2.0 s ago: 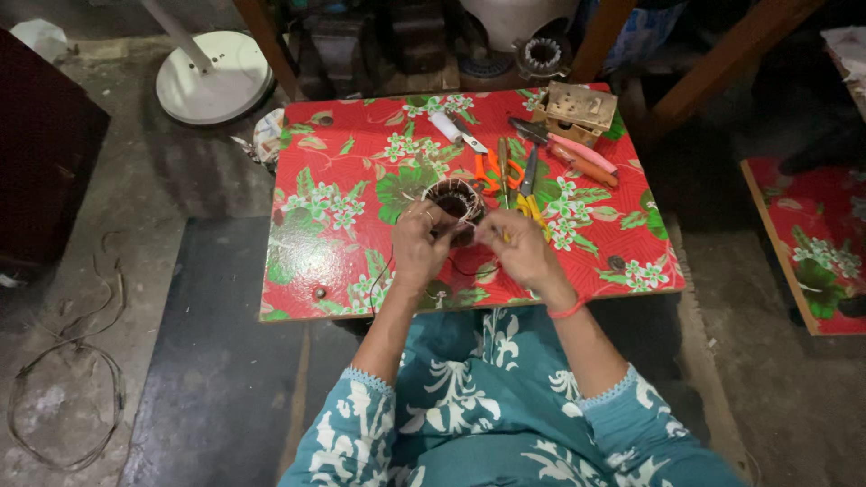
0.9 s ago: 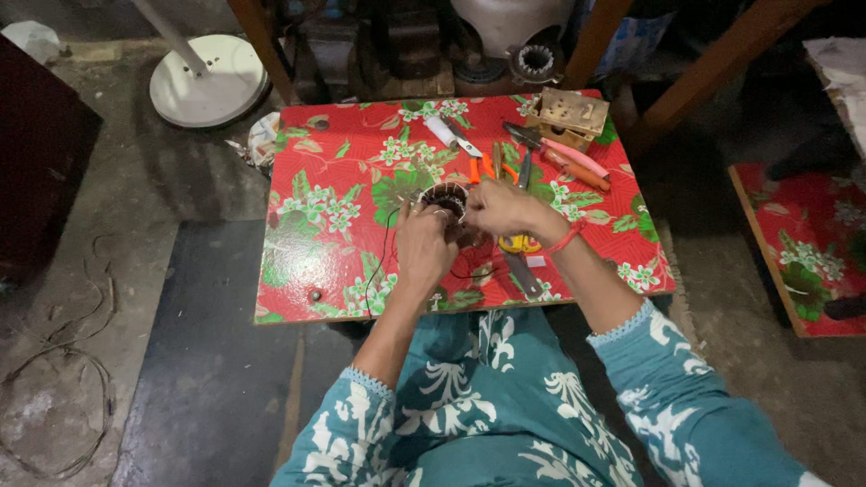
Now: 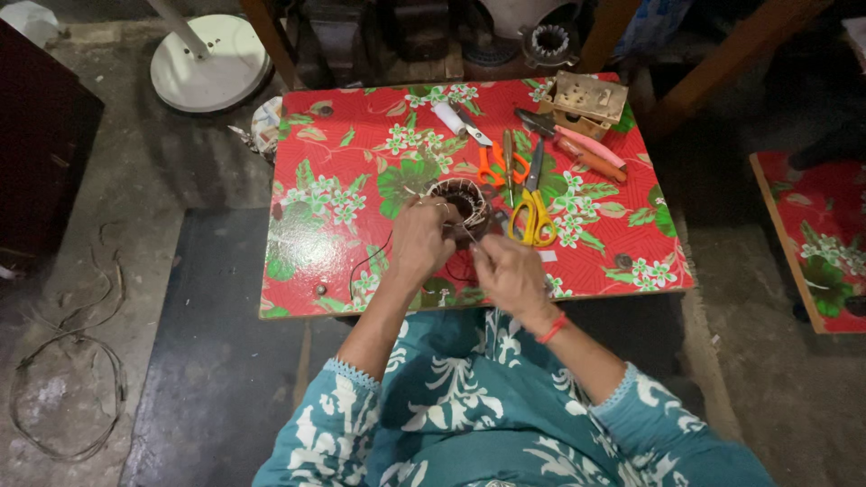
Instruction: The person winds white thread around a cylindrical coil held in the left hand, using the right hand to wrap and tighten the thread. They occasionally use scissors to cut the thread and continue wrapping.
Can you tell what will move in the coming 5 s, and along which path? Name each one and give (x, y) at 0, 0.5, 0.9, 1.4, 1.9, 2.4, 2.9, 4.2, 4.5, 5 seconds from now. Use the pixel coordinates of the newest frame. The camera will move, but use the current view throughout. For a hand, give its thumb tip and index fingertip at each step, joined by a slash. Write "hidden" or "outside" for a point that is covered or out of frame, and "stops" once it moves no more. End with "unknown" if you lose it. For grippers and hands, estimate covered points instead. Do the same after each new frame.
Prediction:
white thread: (470, 235) (472, 214) (471, 211) (483, 213) (547, 223) (595, 223) (610, 196) (595, 212) (505, 240) (502, 240)
left hand: (445, 234)/(455, 223) (463, 227)/(457, 220) (469, 222)/(462, 222) (454, 225)/(454, 221) (454, 227)/(459, 220) (452, 226)/(458, 221) (463, 219)/(460, 218) stops
right hand: (470, 245)/(486, 256) (482, 212)/(496, 212) (473, 210)/(477, 215) (499, 210)/(505, 208) (647, 234)/(630, 239) (748, 223)/(733, 216) (782, 220)/(778, 189) (751, 198)/(751, 214) (590, 232)/(597, 225) (584, 200)/(587, 182)

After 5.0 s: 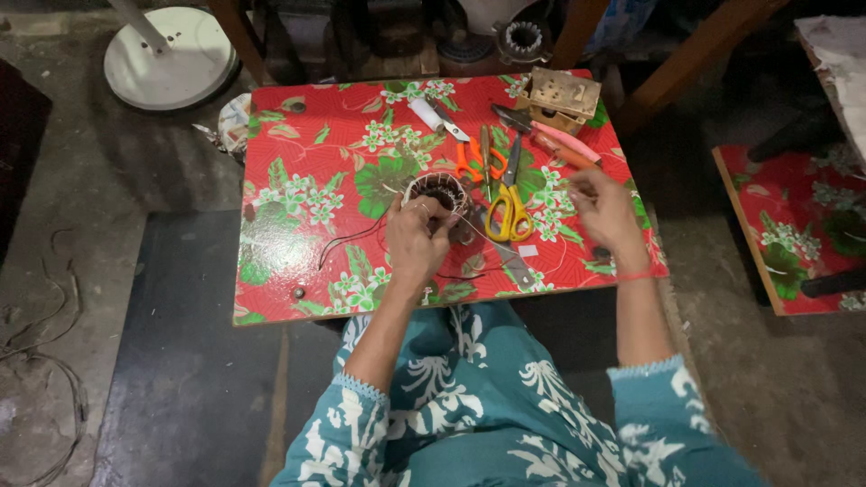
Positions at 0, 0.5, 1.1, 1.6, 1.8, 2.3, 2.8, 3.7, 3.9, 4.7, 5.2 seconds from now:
white thread: (487, 239) (475, 235) (476, 231) (474, 235) (473, 236) (471, 234) (472, 235) (469, 234) (468, 233) (454, 215) (465, 228)
right hand: (566, 198)/(568, 180) (546, 222)/(553, 223) (490, 247)/(496, 247) (489, 245)/(495, 243) (490, 242)/(495, 239) (490, 239)/(493, 234) (489, 238)/(494, 234) (484, 237)/(489, 234) (483, 233)/(486, 230) (466, 215)/(453, 189) (430, 195)/(430, 200)

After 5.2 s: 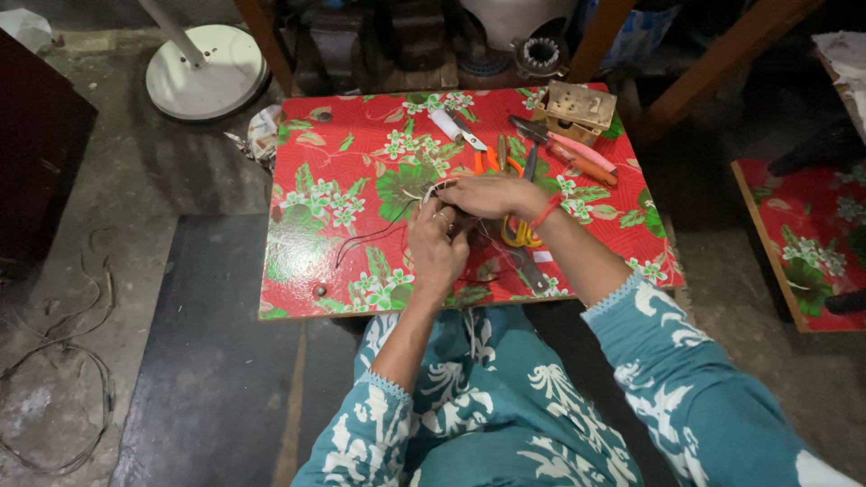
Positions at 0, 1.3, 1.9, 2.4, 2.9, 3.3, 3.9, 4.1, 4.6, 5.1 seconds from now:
white thread: (483, 233) (478, 225) (480, 223) (477, 219) (516, 200) (489, 220) (490, 232) (489, 233) (487, 238) (490, 228)
right hand: (449, 200)/(449, 205) (491, 229)/(491, 221) (489, 244)/(483, 211) (486, 220)/(482, 218) (567, 182)/(550, 185) (567, 199)/(586, 169) (496, 236)/(497, 225) (502, 238)/(505, 227) (500, 314)/(497, 301) (496, 244)/(502, 243)

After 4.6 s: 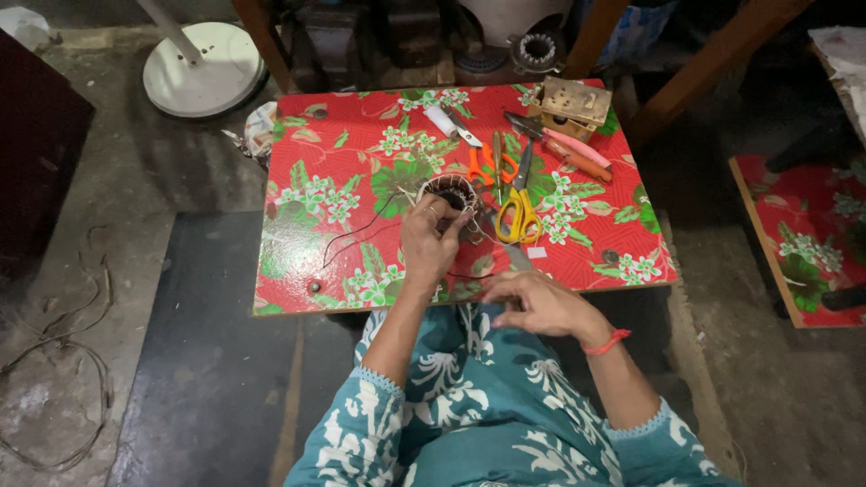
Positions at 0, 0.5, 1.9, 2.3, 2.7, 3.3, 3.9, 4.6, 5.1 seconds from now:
white thread: (480, 233) (484, 223) (471, 201) (471, 218) (473, 219) (472, 223) (473, 232) (475, 227) (473, 237)
left hand: (467, 218)/(455, 219) (468, 220)/(456, 222) (470, 227)/(458, 220) (463, 231)/(456, 223) (470, 230)/(457, 224) (459, 228)/(458, 224) stops
right hand: (494, 309)/(491, 296) (489, 239)/(496, 238) (470, 168)/(472, 189) (459, 181)/(463, 204) (476, 201)/(482, 203) (480, 231)/(486, 228) (478, 241)/(495, 245) (474, 239)/(489, 234) (473, 248)/(480, 249)

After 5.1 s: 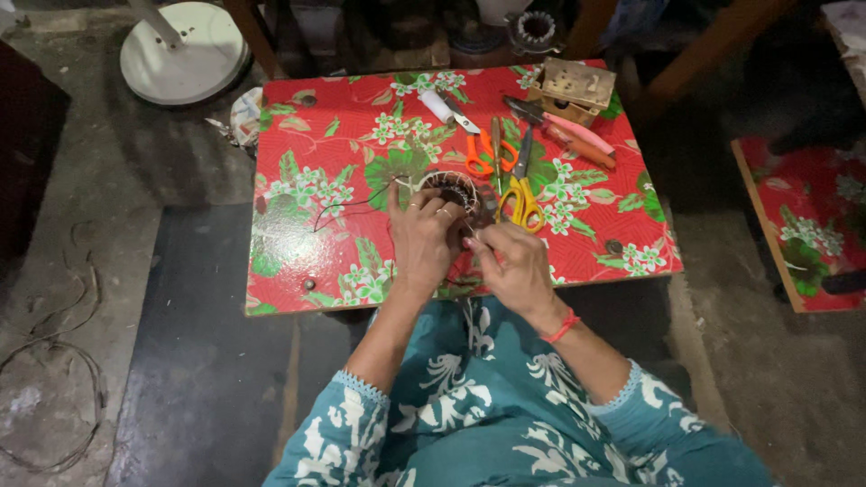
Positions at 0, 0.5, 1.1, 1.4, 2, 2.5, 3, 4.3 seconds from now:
white thread: (472, 233) (500, 216) (568, 219) (536, 227) (479, 228) (469, 227) (470, 227) (466, 219)
right hand: (472, 243)/(480, 244) (554, 199)/(550, 197) (682, 210)/(695, 219) (683, 215)/(703, 216) (527, 221)/(527, 219) (494, 226)/(498, 229) (487, 223)/(490, 226) (477, 222)/(474, 192)

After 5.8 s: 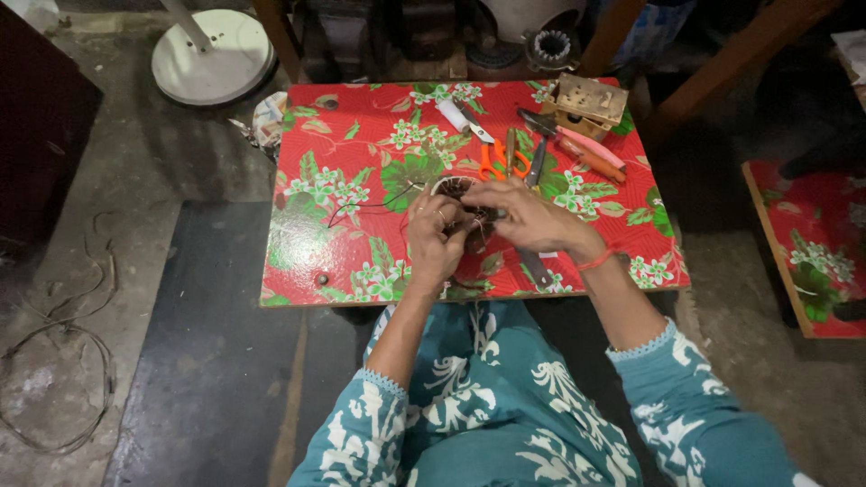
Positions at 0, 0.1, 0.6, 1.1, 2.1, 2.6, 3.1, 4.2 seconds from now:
white thread: (480, 227) (482, 228) (481, 229) (481, 224) (482, 218) (508, 226) (479, 226) (467, 230)
left hand: (473, 222)/(467, 217) (472, 224)/(464, 218) (476, 224)/(463, 222) (477, 223)/(464, 221) (474, 222)/(462, 220) (472, 223)/(467, 219) (480, 234)/(469, 219) (468, 241)/(467, 230)
right hand: (503, 226)/(466, 200) (502, 220)/(468, 191) (494, 250)/(495, 207) (484, 256)/(489, 223) (497, 224)/(494, 218) (586, 225)/(568, 233) (494, 226)/(496, 214) (485, 231)/(489, 230)

